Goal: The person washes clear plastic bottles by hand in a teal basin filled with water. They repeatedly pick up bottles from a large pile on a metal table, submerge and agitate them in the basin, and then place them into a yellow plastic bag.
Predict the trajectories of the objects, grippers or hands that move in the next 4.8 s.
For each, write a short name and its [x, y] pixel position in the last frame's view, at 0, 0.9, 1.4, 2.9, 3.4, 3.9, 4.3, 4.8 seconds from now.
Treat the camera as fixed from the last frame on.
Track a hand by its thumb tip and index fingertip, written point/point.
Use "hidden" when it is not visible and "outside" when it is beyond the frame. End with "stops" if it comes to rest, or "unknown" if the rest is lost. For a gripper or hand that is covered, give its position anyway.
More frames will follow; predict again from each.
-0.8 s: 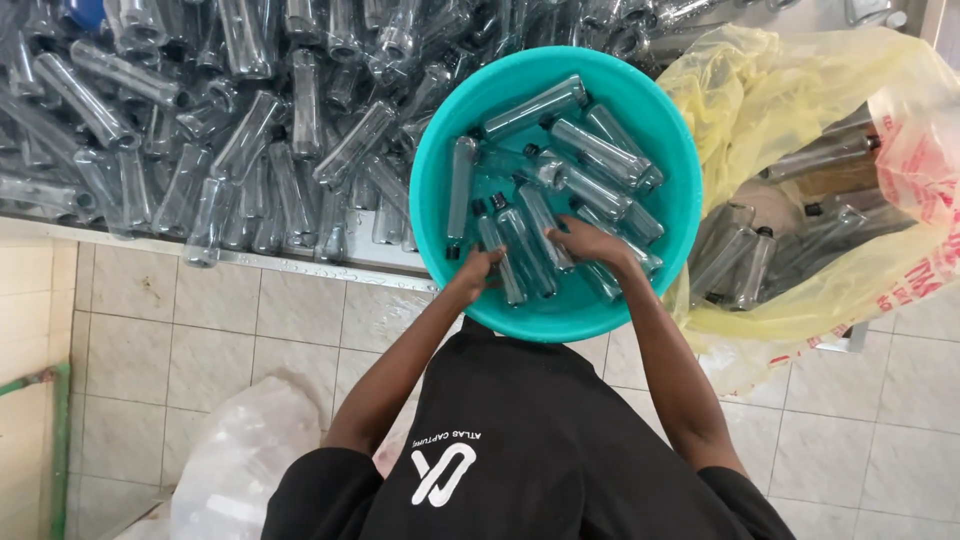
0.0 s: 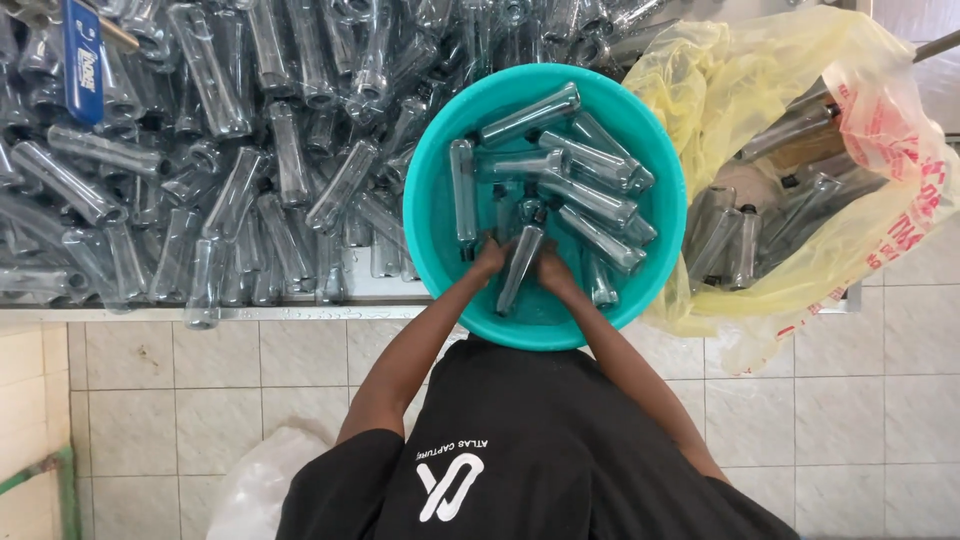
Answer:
clear plastic bottle: [506, 219] [512, 217] [508, 213] [507, 211] [506, 213] [505, 211] [498, 210] [480, 149]
clear plastic bottle: [534, 214] [539, 215] hidden hidden hidden hidden [534, 225] [584, 179]
left hand: [518, 225]/[519, 235] [530, 232]/[494, 222] [522, 230]/[493, 215] [526, 224]/[491, 210] [520, 231]/[492, 214] [521, 227]/[492, 214] [523, 229]/[498, 219] [514, 178]/[465, 133]
right hand: [533, 265]/[535, 259] [535, 261]/[538, 253] [531, 260]/[535, 250] [526, 255]/[533, 243] [523, 254]/[532, 242] [522, 252]/[532, 239] [537, 256]/[556, 238] [554, 223]/[596, 188]

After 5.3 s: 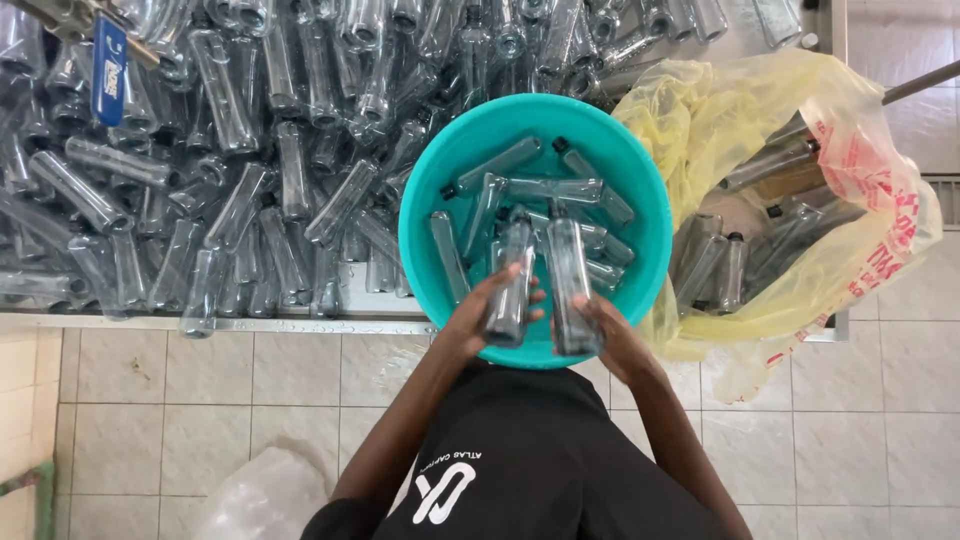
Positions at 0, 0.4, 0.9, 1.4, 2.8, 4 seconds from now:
clear plastic bottle: [511, 282] [511, 278] [508, 274] [497, 283] [496, 292] [287, 191]
clear plastic bottle: [570, 283] [574, 285] [579, 280] [577, 273] [584, 298] [557, 268]
left hand: [512, 273]/[524, 274] [510, 257]/[532, 274] [505, 254]/[521, 258] [496, 262]/[516, 274] [486, 264]/[521, 285] [312, 205]/[264, 170]
right hand: [578, 300]/[561, 292] [597, 279]/[563, 288] [597, 271]/[565, 289] [598, 263]/[570, 277] [608, 287]/[550, 295] [581, 262]/[519, 262]

